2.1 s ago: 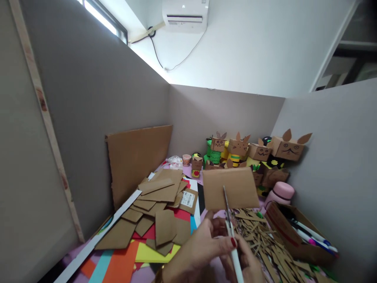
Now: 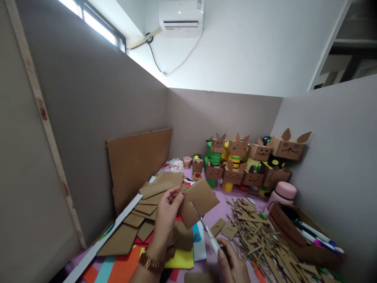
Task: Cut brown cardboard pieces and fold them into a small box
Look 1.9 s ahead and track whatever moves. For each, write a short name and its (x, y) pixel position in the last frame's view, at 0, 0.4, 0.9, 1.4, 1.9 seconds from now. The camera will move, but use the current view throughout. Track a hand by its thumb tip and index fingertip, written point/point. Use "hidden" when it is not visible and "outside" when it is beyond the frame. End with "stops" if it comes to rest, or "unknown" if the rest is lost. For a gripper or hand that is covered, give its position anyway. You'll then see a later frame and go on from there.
white-handled scissors: (210, 235) (213, 235) (218, 235) (247, 218) (274, 215)
rectangular brown cardboard sheet: (199, 202) (194, 207) (181, 196) (222, 212) (239, 229)
left hand: (185, 193)/(180, 189) (186, 197)/(186, 200) (173, 189)/(172, 190) (214, 210)/(210, 207) (235, 230)/(228, 220)
right hand: (220, 249)/(215, 242) (221, 253)/(218, 237) (227, 256)/(221, 234) (235, 236)/(238, 226) (263, 226)/(264, 209)

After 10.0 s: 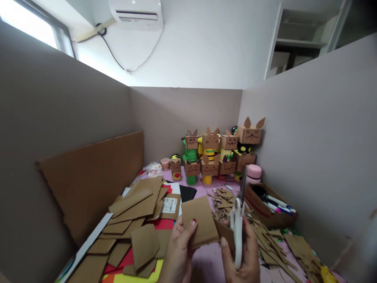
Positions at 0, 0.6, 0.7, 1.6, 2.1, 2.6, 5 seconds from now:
white-handled scissors: (238, 214) (218, 204) (220, 204) (230, 207) (227, 207) (227, 205) (261, 278)
rectangular brown cardboard sheet: (199, 222) (176, 214) (174, 214) (185, 275) outside stops
cardboard offcut strip with printing: (224, 233) (211, 247) (205, 228) (200, 225) (204, 224) (179, 201) (147, 197)
left hand: (198, 220)/(191, 206) (176, 213)/(171, 203) (175, 213)/(170, 204) (194, 261)/(191, 265) (207, 249)/(204, 222) (173, 207)/(175, 209) unknown
right hand: (225, 235)/(237, 218) (215, 227)/(222, 209) (226, 222)/(224, 208) (225, 220)/(229, 212) (221, 223)/(226, 209) (223, 219)/(226, 209) outside

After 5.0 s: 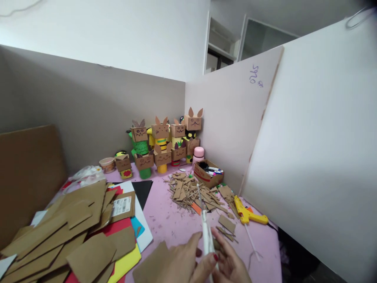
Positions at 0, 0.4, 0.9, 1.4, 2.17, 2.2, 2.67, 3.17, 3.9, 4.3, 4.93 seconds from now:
white-handled scissors: (206, 224) (193, 211) (160, 194) (157, 195) (160, 196) (160, 196) (161, 197) (156, 196) (63, 205) (80, 200) (56, 210)
small cardboard rectangle: (227, 224) (227, 224) (221, 220) (216, 208) (208, 191) (208, 192) (209, 197) (206, 198) hidden hidden hidden
right hand: (210, 263)/(212, 231) (215, 250)/(208, 237) (225, 231)/(223, 213) (208, 204)/(210, 196) (210, 192)/(210, 186) (210, 192)/(210, 185) (210, 195)/(211, 196) (207, 191)/(205, 195) unknown

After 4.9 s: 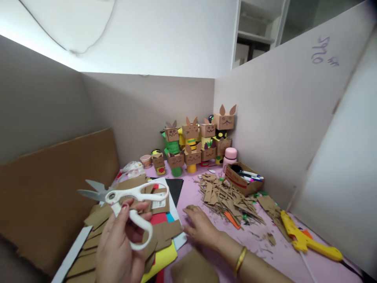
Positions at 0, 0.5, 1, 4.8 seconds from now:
white-handled scissors: (116, 198) (92, 212) (95, 207) hidden
small cardboard square: hidden (180, 219) (163, 226) (163, 226)
left hand: (134, 204)/(132, 199) (108, 216)/(108, 210) (114, 211)/(112, 205) unknown
right hand: (183, 233)/(181, 215) (177, 225)/(179, 229) (196, 209)/(196, 199) (235, 203)/(236, 201)

